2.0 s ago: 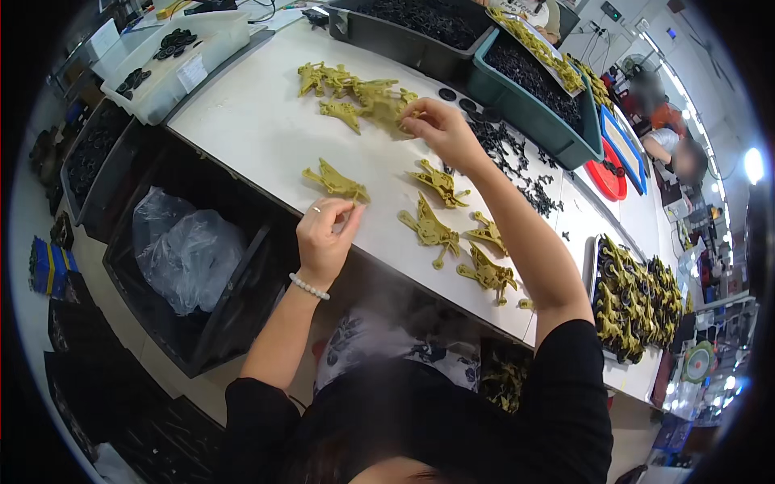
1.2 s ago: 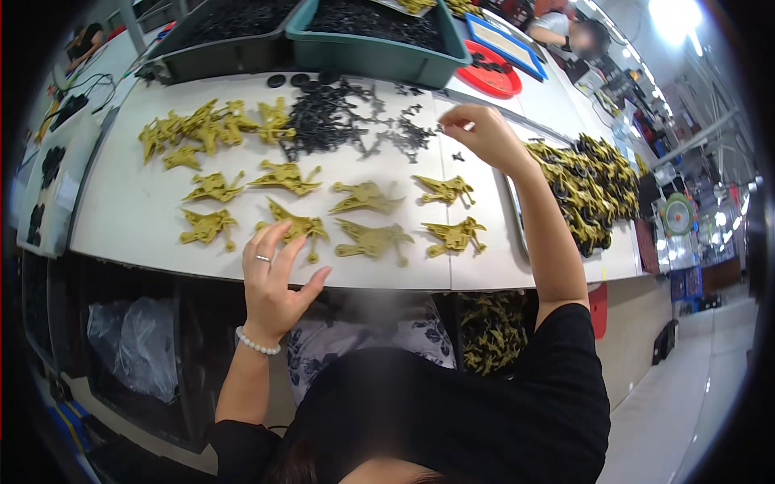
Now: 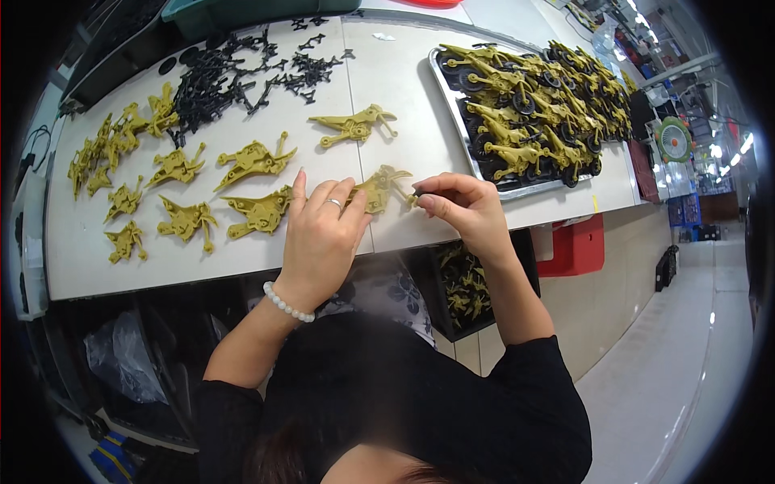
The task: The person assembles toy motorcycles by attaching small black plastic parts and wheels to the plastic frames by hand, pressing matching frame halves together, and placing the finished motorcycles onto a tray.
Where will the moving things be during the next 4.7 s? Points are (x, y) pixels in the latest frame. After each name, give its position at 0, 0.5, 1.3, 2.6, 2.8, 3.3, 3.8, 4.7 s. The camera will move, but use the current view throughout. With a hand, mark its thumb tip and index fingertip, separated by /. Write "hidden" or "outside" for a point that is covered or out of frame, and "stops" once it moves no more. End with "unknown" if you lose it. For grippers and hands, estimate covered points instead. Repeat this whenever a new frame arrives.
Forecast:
yellow motorcycle frame half: (378, 189) (380, 189) (387, 182) (394, 185) stops
yellow motorcycle frame half: (260, 212) (260, 212) (260, 212) (282, 206) (280, 207) (283, 204) (246, 225) (246, 225)
small black kickstand: (417, 194) (386, 214) (391, 218) stops
small black kickstand: hidden hidden hidden hidden hidden hidden (332, 73) (230, 230)
left hand: (362, 220)/(359, 194) (366, 222)/(360, 194) (364, 224)/(358, 190) (285, 236)/(281, 207) (285, 237)/(281, 208) (285, 232)/(281, 204) (198, 249)/(187, 212) (208, 251)/(196, 223)
right hand: (419, 202)/(414, 184) (396, 219)/(392, 206) (383, 159)/(384, 145) (317, 224)/(310, 215) (317, 226)/(308, 219) (316, 229)/(309, 218) (333, 77)/(345, 69) (237, 232)/(234, 221)

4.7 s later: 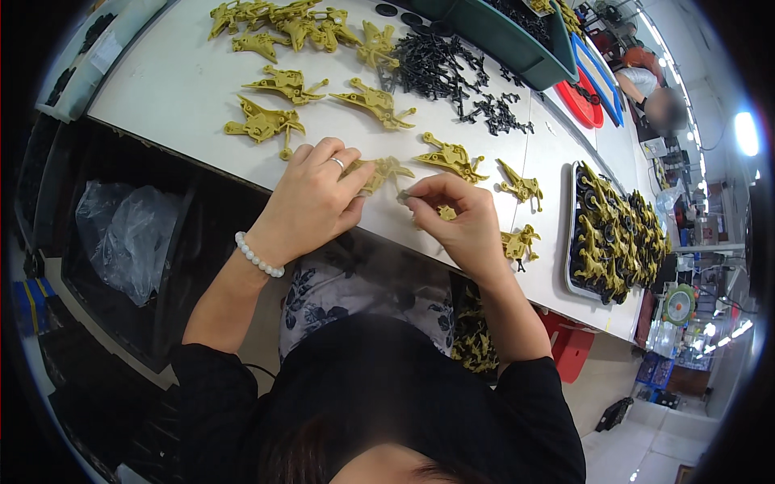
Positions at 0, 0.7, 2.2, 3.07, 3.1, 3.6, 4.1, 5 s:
small black kickstand: (403, 197) hidden hidden hidden hidden (423, 196) (424, 220) (433, 219)
left hand: (357, 197)/(369, 167) (357, 196)/(372, 170) (361, 199)/(374, 173) (362, 199)/(371, 175) (362, 199)/(371, 174) (361, 202)/(364, 171) (409, 227)/(413, 207) (411, 239)/(430, 215)
right hand: (410, 203)/(412, 193) (389, 204)/(387, 201) (392, 211)/(387, 200) (386, 217)/(380, 207) (387, 217)/(380, 204) (430, 196)/(425, 186) (432, 228)/(431, 215) (430, 238)/(434, 231)

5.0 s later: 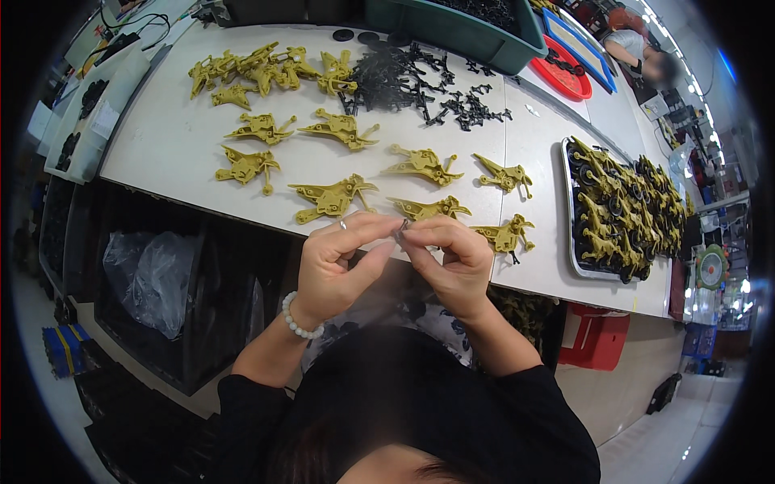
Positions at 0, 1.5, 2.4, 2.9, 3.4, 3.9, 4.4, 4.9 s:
yellow motorcycle frame half: (248, 166) (248, 166) (248, 166) (248, 166) (248, 166) (248, 166) (252, 166) (262, 176)
small black kickstand: (403, 226) (357, 211) (355, 208) (353, 207) (341, 226) stops
small black kickstand: hidden hidden hidden hidden hidden (473, 118) (476, 117) (340, 169)
left hand: (384, 248)/(397, 223) (341, 229)/(337, 202) (332, 217)/(325, 211) (336, 216)/(332, 213) (325, 219)/(335, 199) (250, 203)/(258, 165) (234, 186)/(242, 151) (250, 200)/(250, 176)
right hand: (406, 245)/(405, 237) (374, 214)/(364, 206) (372, 208)/(368, 202) (372, 205)/(365, 202) (472, 141)/(472, 133) (481, 129)/(478, 113) (485, 120)/(480, 114) (353, 170)/(349, 161)

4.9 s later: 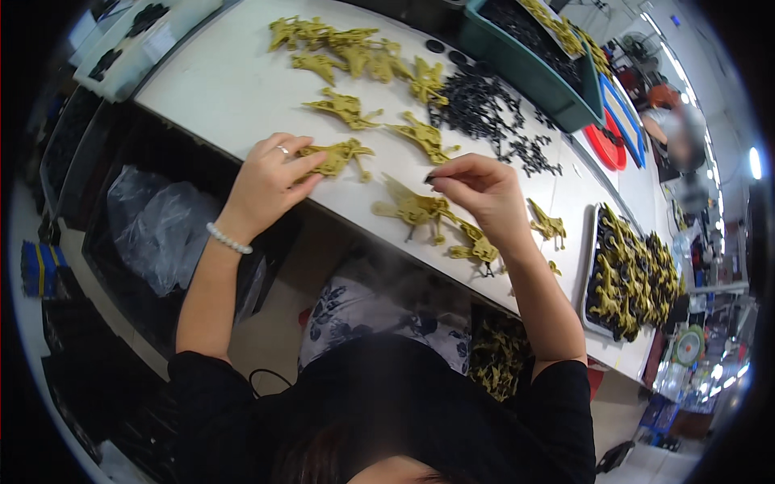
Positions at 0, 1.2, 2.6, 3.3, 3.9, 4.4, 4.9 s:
small black kickstand: (430, 179) hidden (314, 186) stops
left hand: (307, 178)/(317, 154) (323, 180)/(323, 162) (292, 167)/(317, 147) (244, 134)/(258, 123) (207, 146)/(237, 117) (363, 196)/(375, 156) (509, 303)/(525, 284)
right hand: (434, 183)/(430, 173) (351, 171)/(354, 174) (559, 292)/(565, 276) (511, 323)/(543, 291) (515, 301)/(561, 271) (556, 253)/(568, 231) (494, 159)/(497, 148)

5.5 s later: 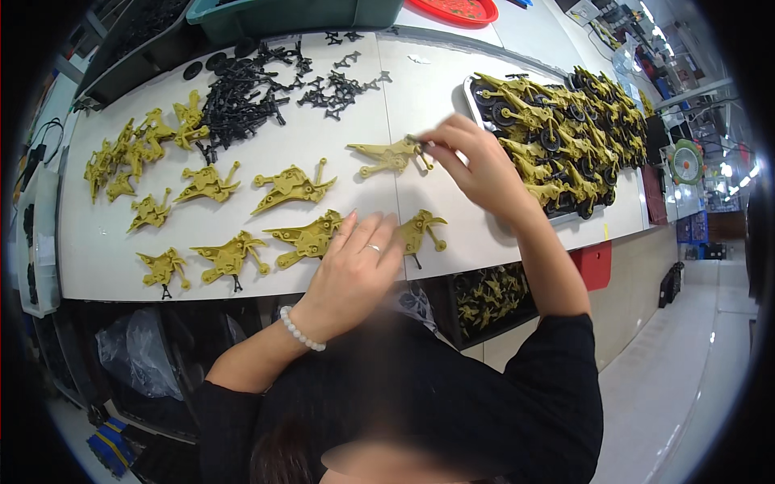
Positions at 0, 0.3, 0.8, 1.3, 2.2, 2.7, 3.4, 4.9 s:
black handlebar: (417, 142) (452, 210) (442, 201) (418, 219) (422, 211) (421, 210) (433, 203) (423, 213)
left hand: (388, 263)/(398, 241) (379, 268)/(394, 246) (410, 288)/(409, 259) (409, 279)/(407, 257) (416, 276)/(411, 246) (413, 276)/(409, 247) (410, 274)/(407, 249) (424, 277)/(413, 244)
right hand: (429, 151)/(421, 140) (464, 197)/(454, 187) (446, 211)/(452, 202) (430, 222)/(426, 213) (430, 179)/(423, 152) (438, 203)/(437, 187) (455, 208)/(452, 202) (437, 222)/(432, 210)

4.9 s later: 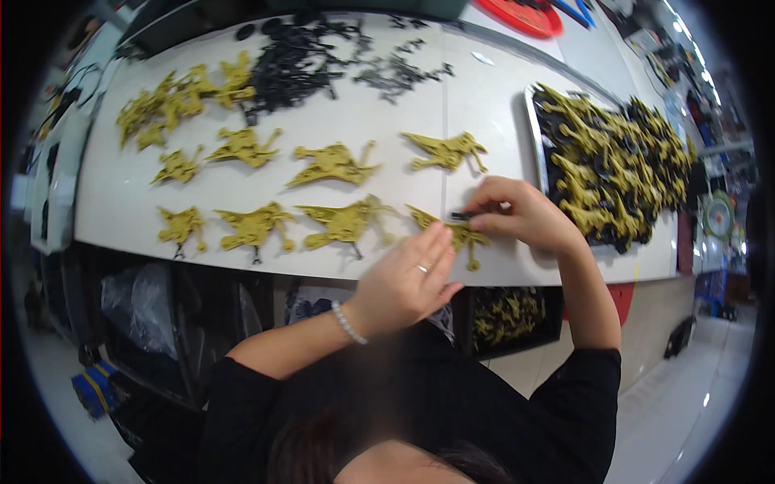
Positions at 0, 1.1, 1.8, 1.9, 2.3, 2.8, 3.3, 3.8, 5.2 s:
yellow motorcycle frame half: (453, 232) (443, 232) (443, 232) (443, 232) (443, 232) (443, 232) (443, 232) (454, 236) (469, 236)
black spoked wheel: (245, 31) (247, 34) (364, 184) (398, 237) (411, 243) (410, 240) (414, 242) hidden hidden
black spoked wheel: hidden hidden (467, 119) (508, 190) (509, 239) (474, 256) (478, 260) stops
left hand: (453, 282)/(448, 246) (246, 42)/(242, 25) (351, 203)/(368, 157) (379, 255)/(402, 217) (399, 258)/(413, 227) (397, 258)/(409, 228) (402, 264)/(415, 230) (424, 262)/(440, 234) (454, 266)/(456, 243)
right hand: (477, 228)/(473, 214) (300, 26)/(315, 16) (473, 124)/(480, 109) (510, 197)/(519, 189) (507, 257)/(515, 250) (471, 275)/(478, 251) (444, 282)/(451, 261) (449, 290)/(449, 276) (471, 275)/(471, 269)

